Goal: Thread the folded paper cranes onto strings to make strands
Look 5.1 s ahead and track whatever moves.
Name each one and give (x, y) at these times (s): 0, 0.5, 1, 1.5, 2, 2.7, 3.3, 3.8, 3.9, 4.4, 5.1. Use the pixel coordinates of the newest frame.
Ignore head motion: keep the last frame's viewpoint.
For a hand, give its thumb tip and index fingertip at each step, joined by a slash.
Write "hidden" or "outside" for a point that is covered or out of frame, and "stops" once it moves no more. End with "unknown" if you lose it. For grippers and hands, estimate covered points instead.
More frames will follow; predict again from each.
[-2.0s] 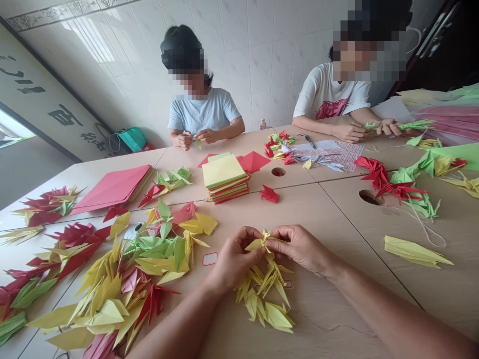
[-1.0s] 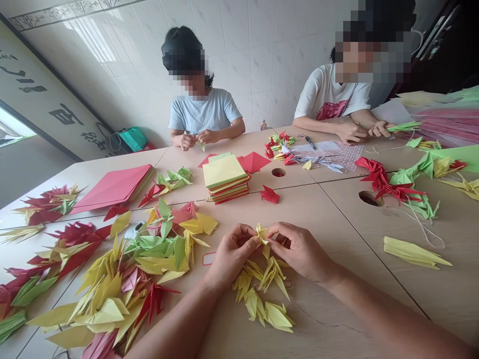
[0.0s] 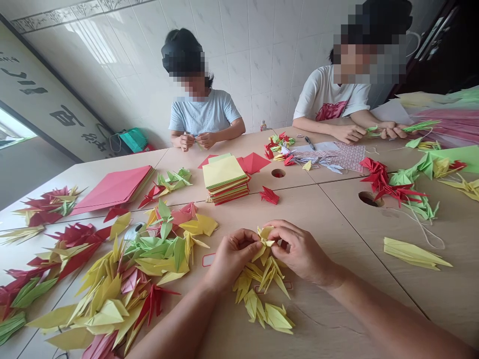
strand of yellow paper cranes: (263, 280) (263, 280) (263, 280) (263, 281) (263, 281) (262, 271) (260, 268) (256, 265) (255, 263) (256, 266) (258, 272)
left hand: (263, 242)/(261, 243) (271, 251)/(259, 241) (266, 247)/(257, 242) (266, 244)/(263, 239) (263, 241)/(255, 242) (264, 242)/(255, 229) (264, 248)/(248, 214) (256, 239)/(241, 211) (255, 237)/(240, 213) (258, 235)/(250, 219) (252, 231)/(247, 224)
right hand: (276, 242)/(271, 245) (274, 241)/(270, 247) (276, 244)/(269, 248) (266, 238)/(268, 231) (265, 240)/(272, 248) (271, 229)/(270, 236) (275, 225)/(273, 219) (271, 226)/(269, 218) (270, 227)/(270, 228) (264, 239)/(262, 243) (263, 252)/(266, 257)

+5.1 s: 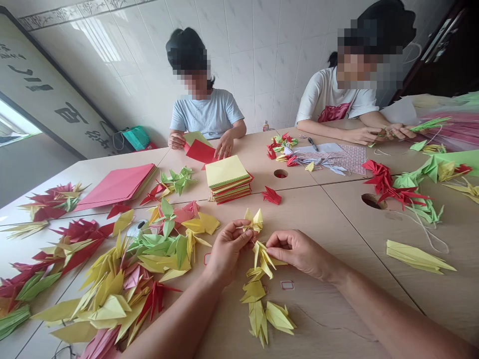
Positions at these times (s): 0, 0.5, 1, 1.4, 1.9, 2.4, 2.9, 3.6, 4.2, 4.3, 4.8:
left hand: (255, 231)/(249, 223) (263, 240)/(253, 217) (261, 247)/(249, 214) (255, 248)/(247, 213) (251, 241)/(241, 210) (254, 238)/(244, 211) (264, 238)/(255, 222) (268, 245)/(260, 241) (272, 251)/(260, 243) (272, 250)/(260, 244) (271, 247)/(263, 244)
right hand: (266, 251)/(268, 257) (268, 240)/(273, 247) (273, 251)/(266, 246) (278, 251)/(270, 244) (276, 242)/(269, 235) (271, 233)/(271, 231) (267, 238)/(273, 247) (265, 244)/(277, 251) (267, 245)/(280, 251) (266, 244)/(280, 250) (268, 242)/(271, 247)

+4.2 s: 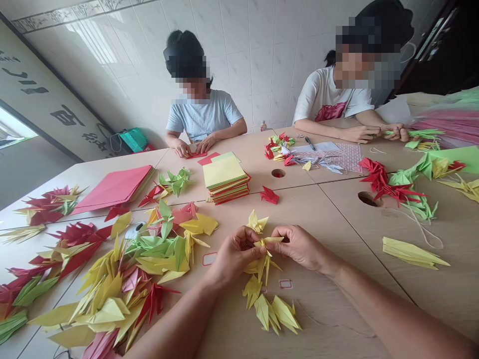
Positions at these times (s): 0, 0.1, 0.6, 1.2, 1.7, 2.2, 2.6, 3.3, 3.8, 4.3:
left hand: (270, 250)/(258, 243) (270, 250)/(258, 244) (268, 246)/(261, 243) (267, 244)/(256, 247) (265, 241)/(255, 245) (265, 239)/(256, 243) (266, 241)/(257, 245) (264, 250)/(257, 243) (267, 249)/(258, 243) (266, 239)/(256, 243)
right hand: (264, 245)/(277, 250) (263, 244)/(278, 250) (265, 241)/(269, 246) (264, 247)/(265, 239) (271, 244)/(266, 248) stops

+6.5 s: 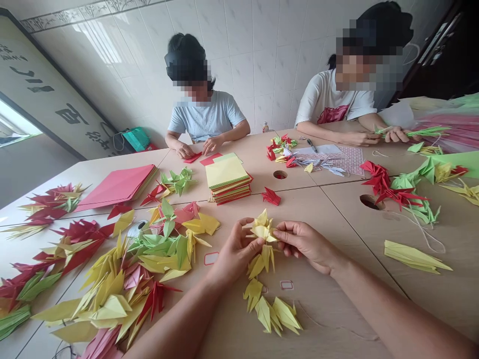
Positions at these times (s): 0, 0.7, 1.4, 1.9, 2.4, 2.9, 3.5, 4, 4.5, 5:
strand of yellow paper cranes: (259, 268) (258, 265) (259, 262) (257, 263) (256, 261) (255, 258) (263, 259) (267, 261) (263, 258) (269, 262)
left hand: (264, 237)/(255, 222) (263, 241)/(253, 217) (261, 237)/(250, 217) (256, 234)/(247, 217) (259, 233)/(254, 221) (255, 231)/(248, 218) (263, 236)/(251, 215) (268, 248)/(254, 218) (262, 240)/(257, 223) (269, 248)/(263, 230)
right hand: (271, 232)/(276, 240) (278, 223)/(272, 215) (271, 242)/(261, 243) (269, 236)/(270, 242) (273, 234)/(268, 216) (270, 236)/(266, 220) (270, 237)/(273, 247) (272, 236)/(274, 244) (267, 241)/(272, 249) (268, 241)/(273, 248)

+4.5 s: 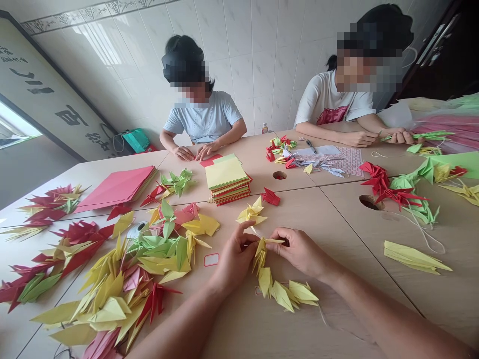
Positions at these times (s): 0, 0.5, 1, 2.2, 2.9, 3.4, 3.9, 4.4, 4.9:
strand of yellow paper cranes: (263, 259) (268, 263) (273, 265) (275, 261) (272, 260) (276, 259) stops
left hand: (261, 241)/(257, 224) (269, 249)/(263, 231) (271, 250)/(261, 243) (268, 248)/(263, 251) (265, 245)/(263, 246) (270, 251)/(262, 246) (269, 252)/(262, 246) (270, 253)/(266, 248) (269, 247)/(266, 246)

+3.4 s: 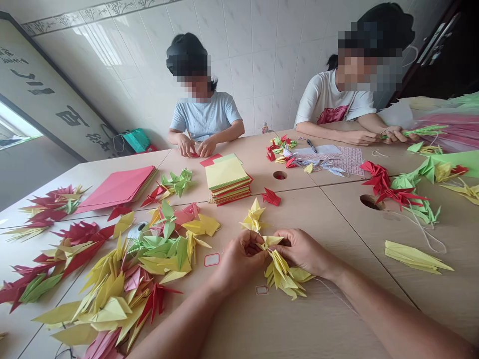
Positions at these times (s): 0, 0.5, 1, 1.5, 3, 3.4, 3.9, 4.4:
strand of yellow paper cranes: (277, 259) (276, 259) (276, 260) (277, 260) (276, 260) (275, 259) (270, 252) (267, 253)
left hand: (270, 251)/(263, 246) (269, 252)/(263, 246) (271, 253)/(266, 248) (270, 247)/(267, 246) (262, 238)/(260, 238) (251, 232)/(247, 227) (261, 236)/(253, 225) (269, 249)/(258, 224)
right hand: (267, 250)/(276, 251) (266, 249)/(272, 252) (265, 249)/(275, 254) (268, 246)/(274, 250) (267, 246)/(272, 250) (266, 246)/(268, 249) (272, 230)/(266, 227) (276, 225)/(269, 223)

